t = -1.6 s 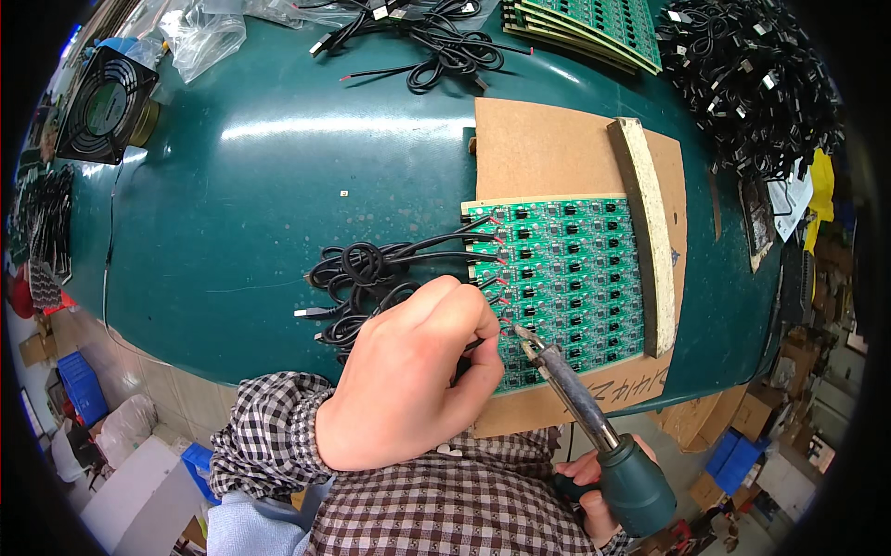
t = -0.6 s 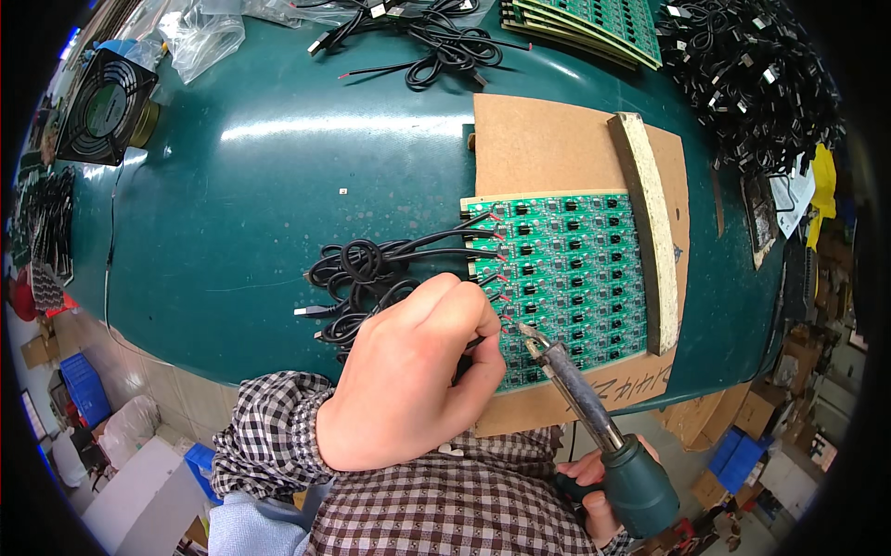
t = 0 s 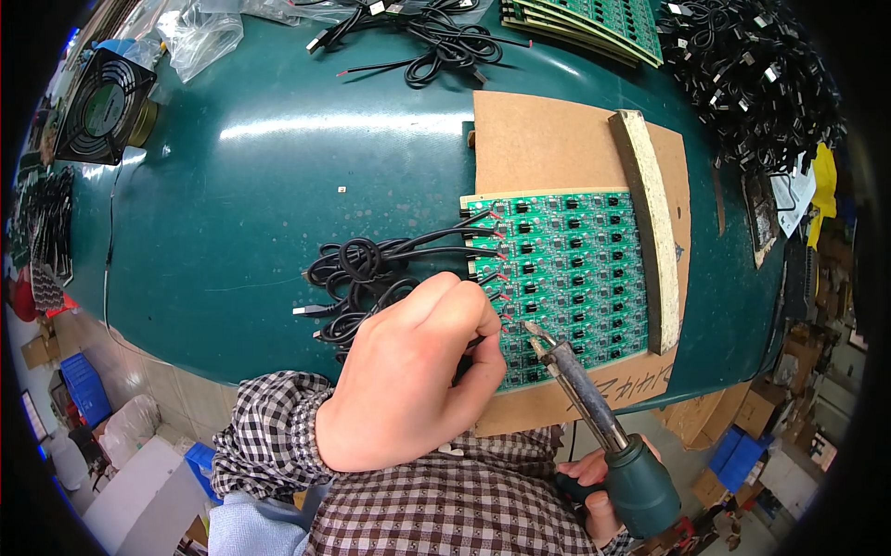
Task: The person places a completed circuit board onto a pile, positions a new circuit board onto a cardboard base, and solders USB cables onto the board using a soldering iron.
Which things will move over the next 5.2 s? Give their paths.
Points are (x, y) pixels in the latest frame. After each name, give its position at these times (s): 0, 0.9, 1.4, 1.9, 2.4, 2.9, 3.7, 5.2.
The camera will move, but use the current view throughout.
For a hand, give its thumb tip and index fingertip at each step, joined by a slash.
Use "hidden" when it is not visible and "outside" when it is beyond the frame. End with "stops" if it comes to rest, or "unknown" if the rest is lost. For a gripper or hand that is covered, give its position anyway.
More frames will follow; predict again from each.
green-handled soldering iron: (621, 453) (644, 448) (630, 451) (618, 453) (616, 452) (621, 455) (721, 371) (747, 314)
black USB cable: (466, 354) (448, 327) (458, 338) (459, 339) (459, 338) (457, 340) (374, 354) (374, 354)
black USB cable: (464, 43) (464, 43) (464, 43) (464, 43) (464, 43) (464, 43) (430, 42) (549, 421)
left hand: (484, 338)/(483, 338) (484, 324)/(477, 321) (489, 338)/(486, 333) (488, 341)/(482, 332) (486, 339)/(483, 331) (487, 341)/(483, 333) (411, 85)/(397, 61) (596, 420)/(610, 392)
right hand: (596, 492)/(613, 445) (625, 487)/(615, 441) (608, 493)/(599, 455) (596, 496)/(600, 457) (590, 496)/(596, 459) (599, 495)/(603, 454) (713, 409)/(677, 396) (665, 390)/(679, 322)

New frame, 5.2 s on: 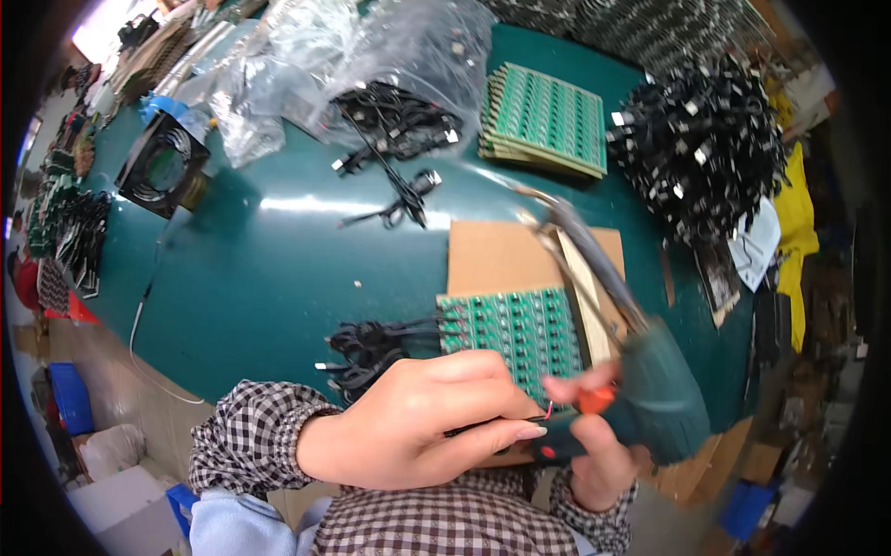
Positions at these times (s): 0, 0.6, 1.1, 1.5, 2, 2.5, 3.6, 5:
green-handled soldering iron: (649, 364) (654, 397) (630, 401) (621, 410) (614, 397) (612, 414) (596, 492) (576, 495)
black USB cable: (480, 425) (510, 452) (496, 452) (501, 455) (493, 466) (480, 466) (443, 409) (444, 409)
left hand: (516, 431)/(524, 413) (520, 445)/(520, 436) (520, 443)/(518, 435) (521, 454)/(519, 444) (514, 466)/(515, 457) (510, 466)/(504, 456) (455, 406)/(452, 399) (453, 406)/(451, 398)
right hand: (577, 420)/(594, 375) (552, 431)/(595, 401) (538, 439)/(570, 414) (534, 450)/(569, 423) (545, 445)/(566, 423) (525, 462)/(560, 428) (574, 527)/(561, 506) (550, 527)/(547, 515)

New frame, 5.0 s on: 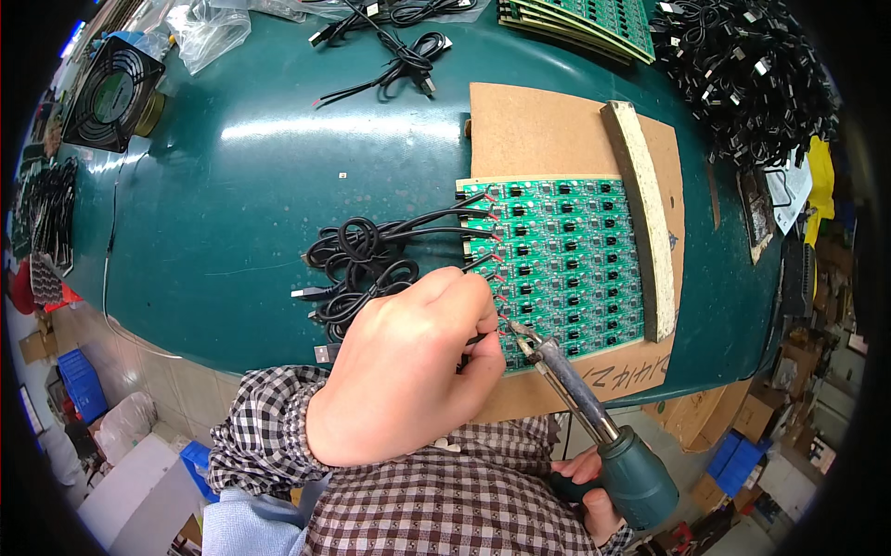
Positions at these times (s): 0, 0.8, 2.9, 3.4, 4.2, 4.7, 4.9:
green-handled soldering iron: (618, 448) (642, 455) (612, 457) (624, 461) (720, 376) (733, 339) (723, 327)
black USB cable: (468, 350) (464, 356) (468, 359) (467, 362) (392, 369) stops
black USB cable: (405, 65) (405, 65) (405, 65) (405, 65) (405, 65) (376, 106) (359, 126)
left hand: (476, 341)/(473, 331) (476, 342)/(479, 336) (477, 345)/(479, 338) (477, 347)/(478, 341) (422, 210)/(406, 162) (314, 156)/(313, 137) (275, 141)/(287, 117)
right hand: (591, 491)/(581, 470) (618, 487)/(602, 455) (568, 508)/(592, 451) (601, 507)/(586, 471) (722, 410)/(686, 373) (737, 377)/(692, 344) (729, 373)/(687, 335)

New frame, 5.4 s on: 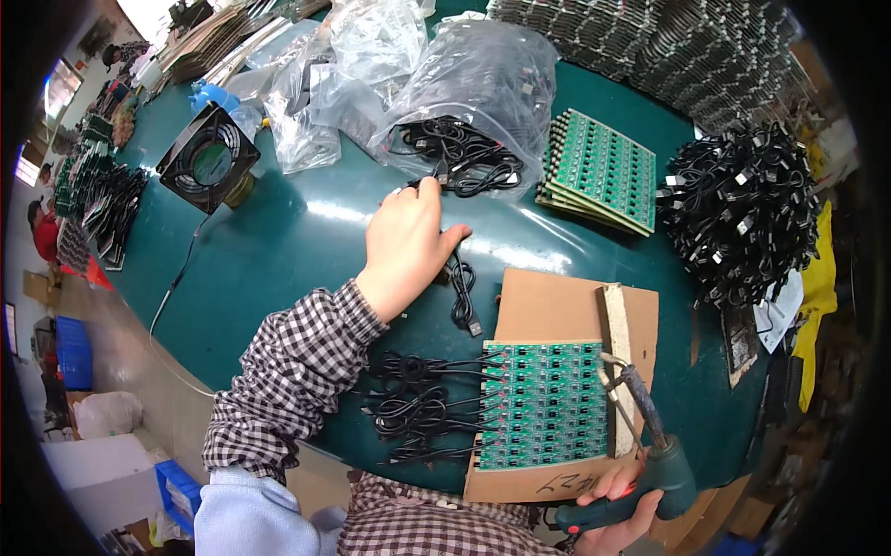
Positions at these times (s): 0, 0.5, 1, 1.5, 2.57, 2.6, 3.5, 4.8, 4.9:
green-handled soldering iron: (663, 461) (669, 474) (674, 473) (650, 458) (650, 457) (650, 458) (629, 508) (576, 539) (575, 539)
black USB cable: (425, 185) (435, 210) (536, 464) (537, 489) (554, 489) (554, 489) (473, 454) stops
left hand: (460, 225)/(435, 198) (450, 220)/(430, 216) (531, 460)/(548, 444) (529, 494)/(534, 486) (539, 489)/(540, 487) (541, 492)/(543, 487) (480, 457)/(485, 452) (486, 452)/(484, 447) (486, 451)/(484, 447)
right hand: (659, 497)/(627, 472) (665, 503)/(626, 482) (604, 497)/(649, 445) (565, 487)/(594, 460) (569, 485)/(600, 460) (570, 485)/(602, 461) (586, 530)/(606, 500) outside/(569, 531) outside/(566, 530)

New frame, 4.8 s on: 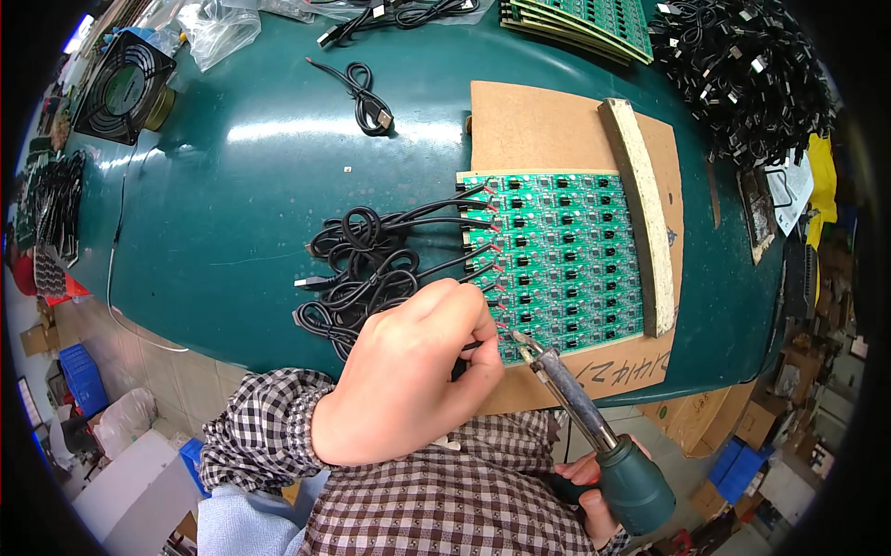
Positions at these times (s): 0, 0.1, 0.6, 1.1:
right hand: (586, 493)/(603, 441) (580, 496)/(599, 439) (562, 498)/(595, 435) (579, 487)/(576, 469)

